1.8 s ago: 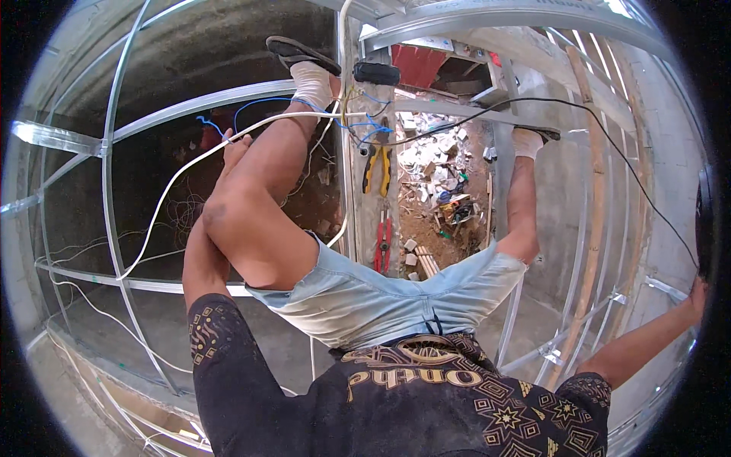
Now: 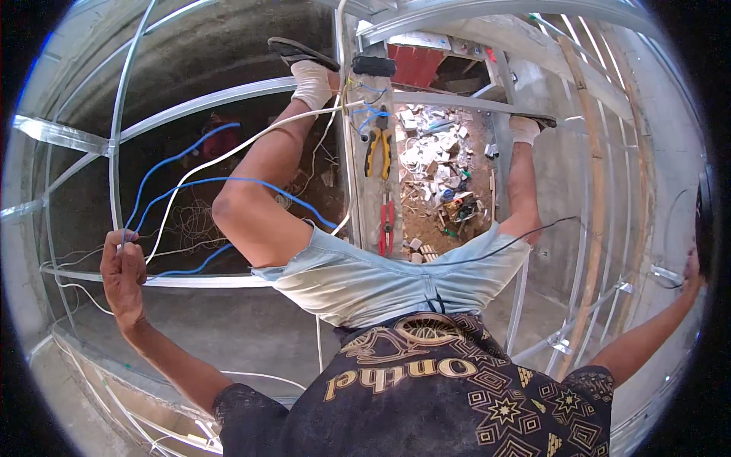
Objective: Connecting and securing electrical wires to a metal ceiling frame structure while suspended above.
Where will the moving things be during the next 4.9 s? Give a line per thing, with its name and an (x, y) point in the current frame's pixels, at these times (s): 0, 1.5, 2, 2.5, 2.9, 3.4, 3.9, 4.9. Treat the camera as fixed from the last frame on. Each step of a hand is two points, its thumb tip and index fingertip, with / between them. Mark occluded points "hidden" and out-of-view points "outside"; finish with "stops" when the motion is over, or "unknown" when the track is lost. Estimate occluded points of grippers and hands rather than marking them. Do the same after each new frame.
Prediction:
short blue wire: (137, 206) (239, 267) (234, 266) (245, 273) (238, 279) (141, 342) (190, 289) hidden
spliced blue and black wire: hidden (311, 224) (326, 216) (312, 217) (327, 219) (336, 161) (324, 172) (294, 211)
left hand: (125, 240)/(133, 239) (234, 269)/(235, 271) (255, 259)/(261, 261) (270, 269)/(275, 275) (245, 289)/(248, 297) (130, 368)/(138, 358) (208, 318)/(211, 315) (201, 212)/(215, 196)

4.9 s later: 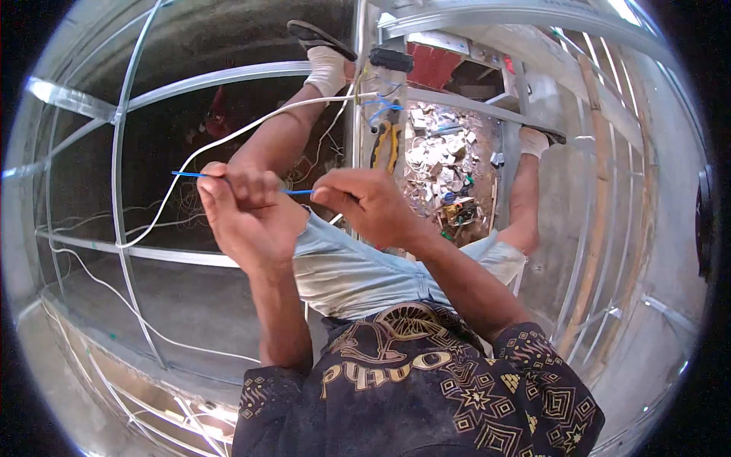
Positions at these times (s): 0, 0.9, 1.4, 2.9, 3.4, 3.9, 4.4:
spliced blue and black wire: (299, 192) (299, 217) (344, 236) (383, 125) (371, 101) (378, 49) (379, 47)
yellow-handled pliers: (386, 139) (386, 139) (386, 139) (410, 153) (479, 83) (443, 1) (443, 11)
red utility knife: (385, 229) (385, 229) (385, 229) (415, 168) (495, 101) outside (457, 0)
left hand: (204, 182)/(222, 167) (179, 112)/(187, 106) (183, 99)/(198, 92) outside outside stops
right hand: (323, 193)/(325, 191) (340, 248)/(338, 253) (392, 180)/(389, 183) (407, 168)/(416, 165) (476, 101)/(481, 108) (449, 6)/(458, 10) (455, 4)/(465, 1)

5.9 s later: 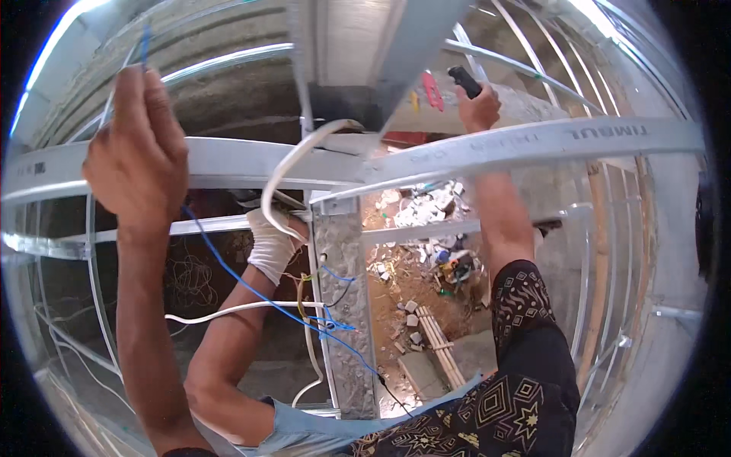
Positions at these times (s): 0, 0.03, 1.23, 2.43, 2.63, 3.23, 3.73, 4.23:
spliced blue and black wire: (291, 315) (287, 313) (353, 424) (420, 381) (420, 384) (407, 381) (415, 385) (419, 374)
left hand: (147, 79)/(146, 85) (152, 77)/(150, 83) (249, 313)/(278, 300) (336, 225)/(332, 215) (329, 227)/(329, 217) (303, 242)/(300, 238) (308, 219)/(309, 212) (308, 216)/(304, 212)
right hand: (458, 89)/(478, 87) (454, 87)/(476, 85) (311, 347)/(301, 299) (470, 325)/(453, 329) (457, 334)/(440, 338) (437, 325)/(419, 329) (447, 333)/(431, 336) (445, 316)/(429, 320)

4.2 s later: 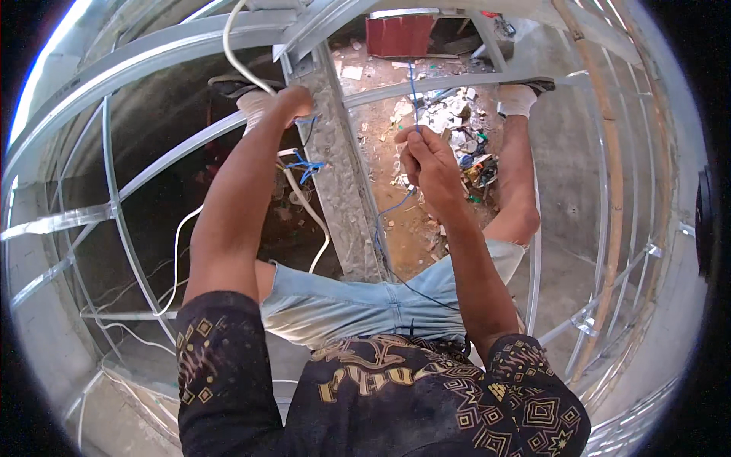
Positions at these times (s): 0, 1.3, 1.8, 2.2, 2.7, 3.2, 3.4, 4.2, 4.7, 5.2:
spliced blue and black wire: (400, 203) (345, 86) (440, 109) (486, 197) (448, 119) (606, 256) (545, 173) (550, 296) (392, 147) (437, 184)
white sheathed cable: (302, 200) (318, 133) (363, 179) (378, 200) (471, 250) (481, 258) (523, 282) (498, 266) (457, 239) (436, 225)
left hand: (296, 110)/(293, 108) (359, 148)/(349, 137) (391, 182)/(387, 169) (356, 101)/(384, 98) (442, 203)/(461, 191) (382, 87)/(401, 93) (507, 179)/(518, 185) (366, 114)/(375, 113) (465, 220)/(485, 227) (345, 151)/(365, 147)
right hand: (408, 131)/(395, 141) (320, 92)/(328, 102) (394, 103)/(404, 123) (443, 156)/(434, 168) (404, 114)/(404, 121) (598, 222)/(579, 206) (513, 143)/(484, 119) (528, 252)/(525, 258) (370, 140)/(385, 152) (407, 187)/(428, 208)

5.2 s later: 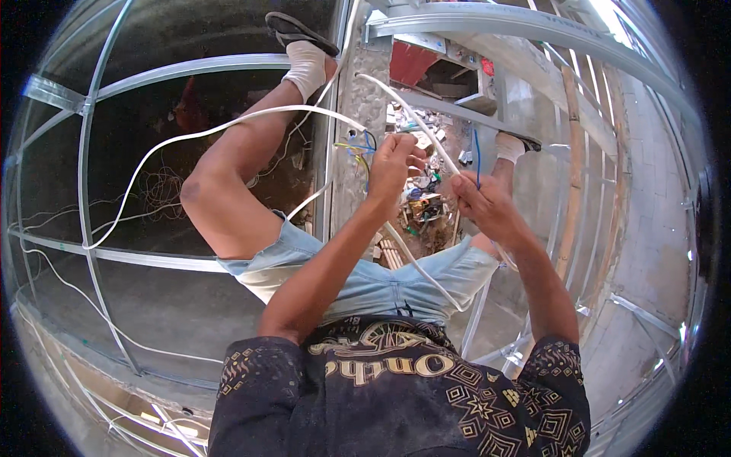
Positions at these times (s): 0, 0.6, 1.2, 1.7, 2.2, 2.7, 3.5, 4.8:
spliced blue and black wire: (479, 183) (515, 226) (495, 230) (498, 255) (480, 270) (477, 212) (457, 199) (470, 107)
white sheathed cable: (480, 211) (471, 250) (484, 242) (480, 242) (463, 257) (444, 250) (442, 257) (488, 130)
left hand: (404, 130)/(416, 135) (425, 145)/(438, 153) (436, 187)/(448, 186) (406, 110)/(431, 124) (406, 109)/(431, 121) (436, 146)/(447, 145) (455, 171)/(467, 173) (405, 63)/(413, 68)
right hand: (456, 177)/(461, 201) (492, 207)/(478, 215) (480, 207)/(471, 225) (484, 237)/(478, 253) (463, 257)/(464, 272) (493, 197)/(476, 192) (468, 193)/(472, 190) (491, 128)/(485, 108)

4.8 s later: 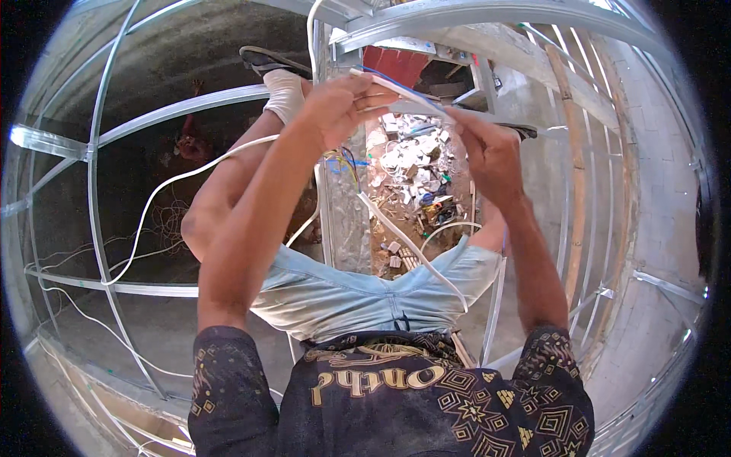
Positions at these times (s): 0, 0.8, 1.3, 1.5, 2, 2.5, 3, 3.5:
spliced blue and black wire: (440, 105) (375, 91) (373, 92) (368, 90) (368, 88) (351, 87) (374, 100) (385, 87)
white sheathed cable: (463, 126) (435, 118) (438, 120) (433, 115) (436, 116) (391, 98) (406, 116) (417, 99)
left hand: (368, 73)/(378, 77) (329, 96)/(337, 85) (328, 95)/(333, 89) (325, 95)/(331, 89) (326, 92)/(331, 88) (329, 92)/(332, 85) (338, 93)/(345, 85) (340, 92)/(346, 81)
right hand: (462, 123)/(453, 103) (399, 94)/(388, 86) (397, 96)/(387, 89) (393, 93)/(384, 87) (388, 90)/(383, 88) (360, 83)/(360, 83) (383, 104)/(379, 104) (401, 89)/(402, 91)

